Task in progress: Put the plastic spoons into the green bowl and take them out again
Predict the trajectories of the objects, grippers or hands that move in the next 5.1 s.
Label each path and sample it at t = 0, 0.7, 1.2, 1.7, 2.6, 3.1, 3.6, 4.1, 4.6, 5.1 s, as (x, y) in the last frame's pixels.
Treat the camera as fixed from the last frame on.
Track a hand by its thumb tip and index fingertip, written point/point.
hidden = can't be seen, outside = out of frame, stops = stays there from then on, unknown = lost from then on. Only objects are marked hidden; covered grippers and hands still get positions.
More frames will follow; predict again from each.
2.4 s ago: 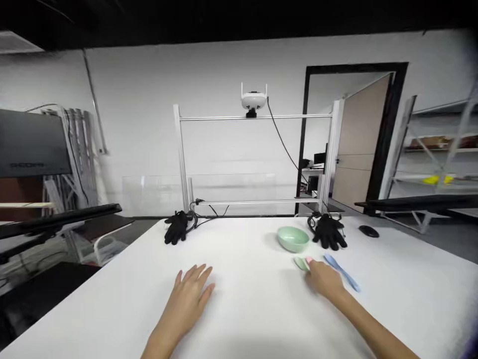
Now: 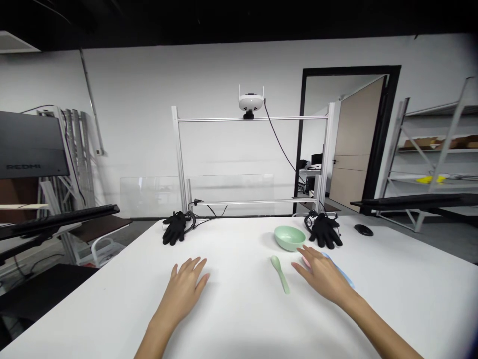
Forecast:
pink plastic spoon: (309, 265) (309, 265) (309, 265) (309, 265) (301, 236) (290, 235) (293, 237) (295, 240) stops
right hand: (295, 263)/(297, 251) (296, 267)/(297, 255) (296, 267)/(297, 256) (310, 257)/(319, 270) (310, 245)/(313, 253) (289, 232)/(299, 235) (291, 241)/(299, 236) (295, 236)/(303, 236) (300, 260)/(301, 247) (298, 271)/(299, 258)

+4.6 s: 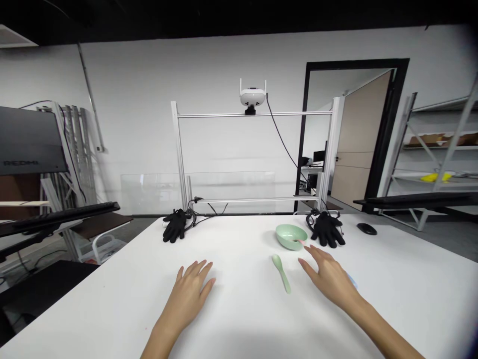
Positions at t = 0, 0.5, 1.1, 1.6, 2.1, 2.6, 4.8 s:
pink plastic spoon: (300, 241) (300, 241) (300, 241) (300, 241) hidden hidden (343, 263)
right hand: (303, 259)/(303, 246) (300, 271)/(302, 258) (299, 272)/(301, 259) (299, 267)/(300, 256) (295, 231)/(298, 233) (295, 241)/(299, 239) (350, 270)/(357, 279)

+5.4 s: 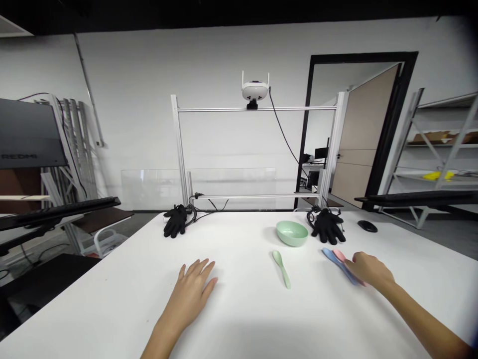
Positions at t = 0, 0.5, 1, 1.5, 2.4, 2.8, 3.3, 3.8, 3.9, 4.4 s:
blue plastic spoon: (339, 264) (333, 259) (328, 257) (309, 262) (309, 264) (313, 270) stops

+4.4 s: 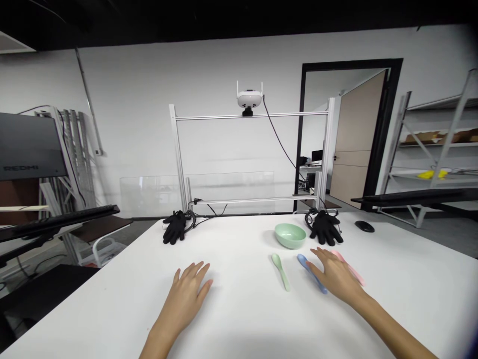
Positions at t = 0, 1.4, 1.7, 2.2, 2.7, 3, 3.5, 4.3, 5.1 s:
pink plastic spoon: (352, 268) (342, 262) (337, 258) (315, 262) (313, 263) (313, 262) (312, 263) (314, 267) (314, 267)
blue plastic spoon: (311, 272) (311, 272) (311, 272) (311, 272) (311, 272) (311, 272) (311, 272) (306, 265) (332, 260)
right hand: (309, 261)/(311, 252) (344, 259)/(352, 270) (340, 261)/(348, 274) (322, 267)/(328, 277) (319, 267)/(327, 279) (317, 267)/(328, 281) (318, 266)/(328, 281) (315, 272)/(314, 270) (338, 264)/(343, 271)

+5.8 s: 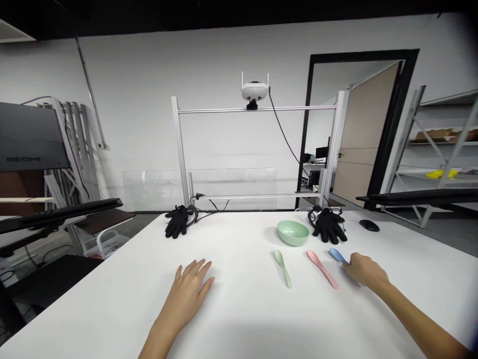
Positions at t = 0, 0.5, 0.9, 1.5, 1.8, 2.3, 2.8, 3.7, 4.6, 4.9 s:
blue plastic spoon: (342, 260) (341, 260) (341, 261) (341, 261) (339, 259) (337, 256) (335, 253) stops
right hand: (348, 265)/(352, 268) (347, 266)/(351, 269) (347, 267)/(351, 270) (347, 267)/(351, 270) (342, 260)/(348, 267) (322, 260)/(324, 251) (323, 268)/(321, 258) (322, 268)/(320, 262) stops

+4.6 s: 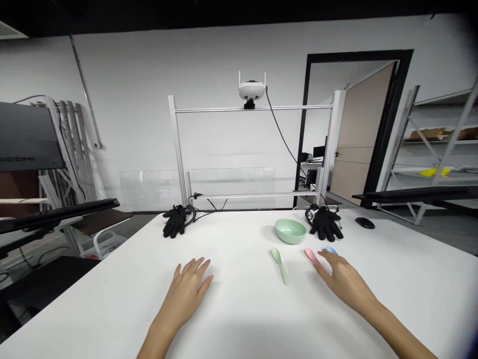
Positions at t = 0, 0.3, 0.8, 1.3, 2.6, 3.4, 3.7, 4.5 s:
pink plastic spoon: (313, 259) (313, 259) (313, 259) (313, 259) (309, 242) (293, 228) (289, 231) (294, 234)
right hand: (316, 264)/(316, 257) (316, 263)/(316, 258) (313, 254)/(317, 256) (311, 253)/(319, 260) (316, 247)/(321, 254) (289, 224)/(300, 229) (287, 230)/(296, 228) (300, 232)/(305, 230)

